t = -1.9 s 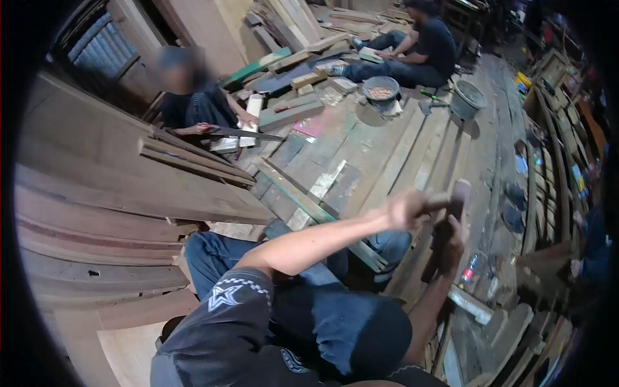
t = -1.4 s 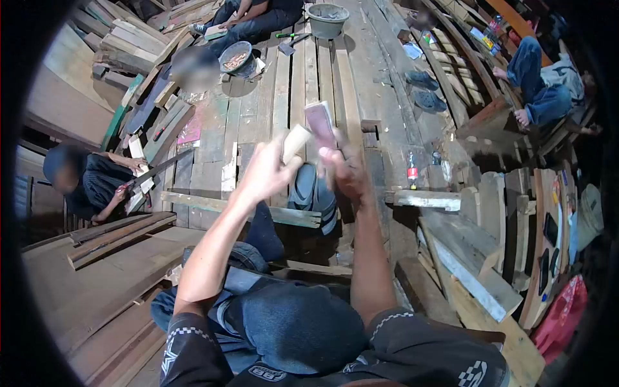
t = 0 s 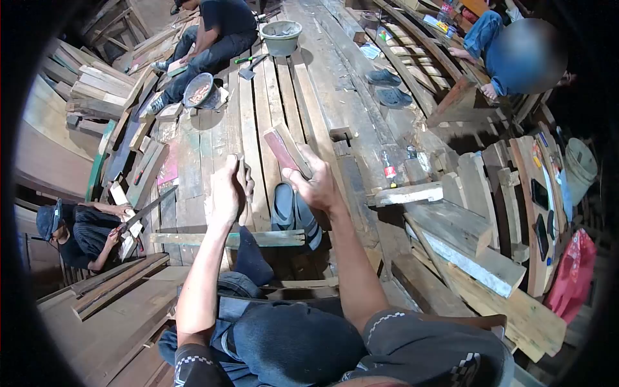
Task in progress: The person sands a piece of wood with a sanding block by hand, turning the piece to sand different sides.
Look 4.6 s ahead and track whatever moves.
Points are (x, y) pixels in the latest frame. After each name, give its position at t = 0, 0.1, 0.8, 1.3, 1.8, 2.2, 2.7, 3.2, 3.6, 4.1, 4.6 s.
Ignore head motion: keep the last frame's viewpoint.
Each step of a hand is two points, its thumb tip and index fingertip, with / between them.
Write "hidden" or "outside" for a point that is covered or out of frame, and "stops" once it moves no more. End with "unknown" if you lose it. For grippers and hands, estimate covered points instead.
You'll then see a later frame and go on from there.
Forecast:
pale shaped wood piece: (241, 175) (241, 177) hidden hidden (250, 190) (248, 178) (272, 172) (261, 169) (259, 169) (262, 170) (276, 177)
sanding block with reddish sandpaper: (289, 155) (289, 155) (286, 150) (290, 158) (308, 161) (307, 172) (322, 172) (325, 175) (323, 176) (321, 176) (326, 173)
left hand: (228, 153)/(245, 170) (232, 158)/(245, 174) (243, 164)/(241, 186) (246, 164)/(240, 182) (217, 158)/(244, 178) (207, 155)/(242, 164) (242, 157)/(251, 165) (246, 165)/(257, 165) (241, 162)/(250, 167) (245, 168)/(258, 170) (271, 186)/(271, 187)
right hand: (289, 170)/(290, 150) (289, 170)/(291, 148) (280, 167)/(285, 152) (277, 175)/(282, 153) (294, 165)/(296, 162) (283, 177)/(299, 160) (311, 156)/(304, 162) (321, 151)/(313, 160) (319, 150)/(312, 162) (320, 147)/(308, 159) (322, 148)/(315, 159)

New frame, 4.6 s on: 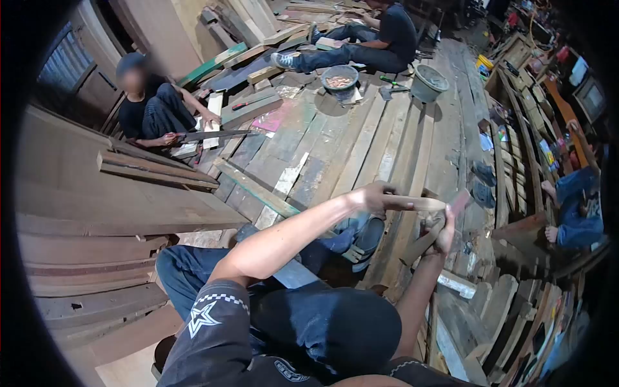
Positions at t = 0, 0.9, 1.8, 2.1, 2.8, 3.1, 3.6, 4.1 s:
pale shaped wood piece: (413, 203) (402, 194) (399, 194) (396, 193) (391, 188) (395, 189) (398, 188) (400, 189)
sanding block with reddish sandpaper: (439, 224) (425, 208) (419, 204) (416, 204) (412, 213) (412, 202) (418, 203) (425, 202)
left hand: (410, 208)/(400, 207) (400, 210)/(396, 190) (393, 208)/(391, 193) (395, 207)/(394, 191) (391, 201)/(393, 178) (393, 203)/(396, 183) (394, 203)/(397, 185) (394, 207)/(396, 202)
right hand: (449, 205)/(439, 209) (424, 201)/(423, 192) (415, 199)/(418, 193) (411, 201)/(411, 199) (404, 207)/(409, 197) (409, 207)/(414, 196) (414, 207)/(421, 194) (419, 207)/(424, 197)

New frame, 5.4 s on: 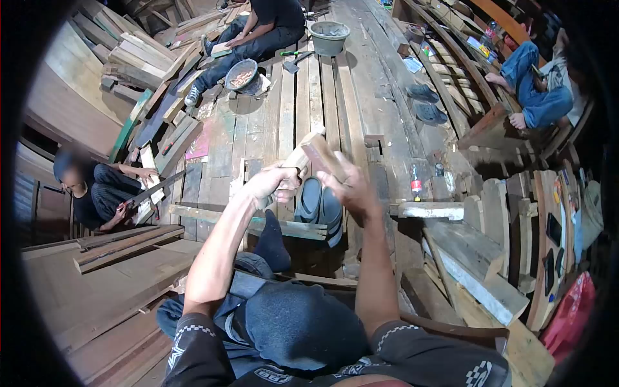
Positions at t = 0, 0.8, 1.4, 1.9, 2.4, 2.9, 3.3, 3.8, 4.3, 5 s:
pale shaped wood piece: (300, 155) (311, 157) (303, 150) (285, 138) (298, 154) (311, 169) (321, 165) (328, 164) (335, 165) (340, 159)
sanding block with reddish sandpaper: (325, 162) (339, 157) (353, 154) (351, 153) (350, 154) (361, 158) (371, 161) (373, 164) (376, 167) (382, 168)
left hand: (298, 181)/(297, 175) (301, 188)/(301, 184) (298, 175)/(296, 174) (289, 139)/(305, 141) (317, 165)/(315, 145) (328, 183)/(331, 157) (324, 180)/(329, 153) (323, 180)/(327, 150) (323, 178)/(324, 184) (311, 158)/(302, 187)
right hand: (321, 174)/(324, 161) (330, 167)/(330, 155) (346, 157)/(353, 149) (345, 158)/(350, 151) (338, 163)/(340, 159) (345, 161)/(347, 155) (354, 158)/(358, 151) (360, 155)/(364, 146) (364, 152)/(370, 150) (373, 152)/(377, 152)

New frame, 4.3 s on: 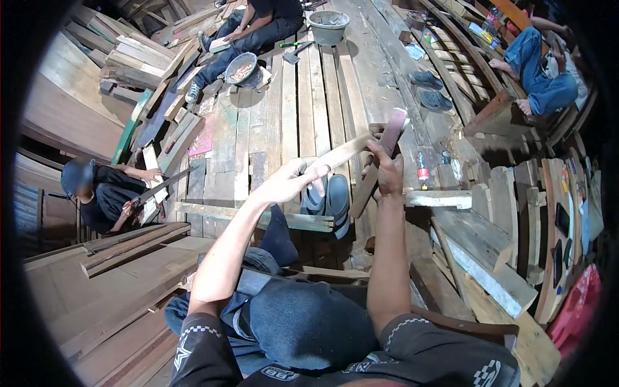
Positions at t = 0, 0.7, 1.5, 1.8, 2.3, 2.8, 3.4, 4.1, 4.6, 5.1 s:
left hand: (327, 170)/(328, 175) (313, 150)/(305, 179) (317, 151)/(322, 176) (320, 157)/(320, 170) (326, 159)/(325, 183) (333, 171)/(329, 169) (331, 170)/(327, 166) (319, 168)/(313, 151) stops
right hand: (369, 141)/(374, 139) (378, 141)/(382, 140) (386, 140)/(379, 136) (383, 141)/(377, 138) (386, 146)/(376, 132) (381, 143)/(374, 133) (362, 145)/(360, 132) (362, 143)/(364, 132) (364, 146)/(368, 132) (364, 149)/(369, 136)

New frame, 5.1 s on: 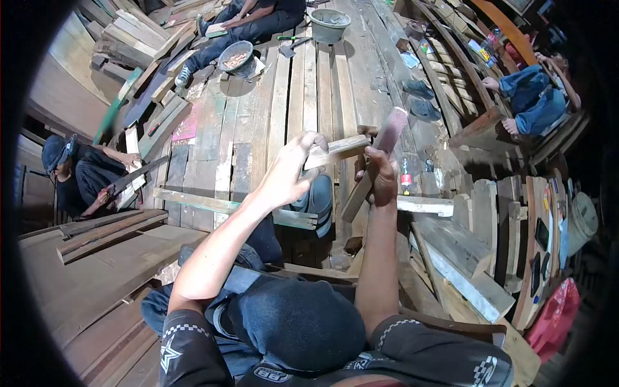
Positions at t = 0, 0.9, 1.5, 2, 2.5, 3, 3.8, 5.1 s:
pale shaped wood piece: (337, 152) (334, 151) (336, 151) (326, 158) (309, 144) (308, 146) (307, 154) (307, 145)
sanding block with reddish sandpaper: (378, 161) (374, 160) (372, 161) (365, 160) (340, 153) (338, 152) (332, 148) (325, 149)
left hand: (320, 167)/(322, 146) (311, 170)/(322, 141) (318, 169)/(323, 144) (312, 180)/(307, 164) (306, 164)/(302, 153) (303, 166)/(296, 153) (306, 167)/(299, 153) (304, 163)/(297, 147)
right hand: (366, 149)/(370, 138) (369, 144)/(367, 144) (365, 146)/(367, 137) (357, 145)/(360, 140) (333, 148)/(341, 129) (328, 152)/(343, 127) (322, 158)/(334, 124) (313, 165)/(325, 124)

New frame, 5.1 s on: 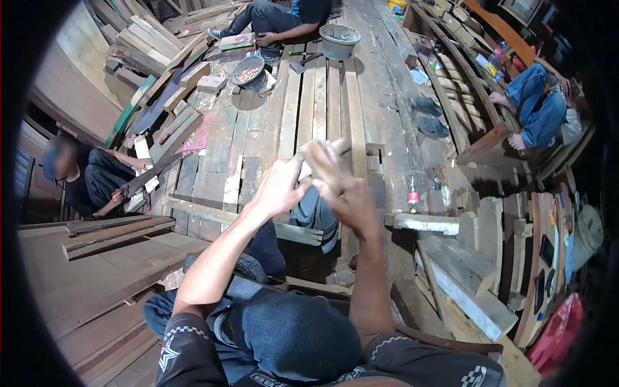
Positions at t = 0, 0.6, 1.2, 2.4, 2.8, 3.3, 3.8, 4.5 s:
pale shaped wood piece: (311, 164) (312, 165) (321, 165) (321, 166) (321, 168) (324, 161) (321, 165) (320, 165)
sanding block with reddish sandpaper: (328, 169) (331, 167) (356, 166) (354, 165) (354, 165) (329, 168) (359, 161) (351, 159)
left hand: (308, 181)/(302, 165) (312, 180)/(309, 161) (313, 184)/(306, 170) (316, 186)/(312, 172) (317, 187)/(314, 171) (317, 182)/(314, 164) (315, 185)/(315, 164) (310, 182)/(310, 164)
right hand: (316, 184)/(329, 144) (323, 183)/(338, 147) (344, 166)/(367, 139) (340, 172)/(356, 144) (339, 176)/(353, 142) (328, 183)/(333, 169) (345, 175)/(349, 166) (345, 174)/(349, 161)

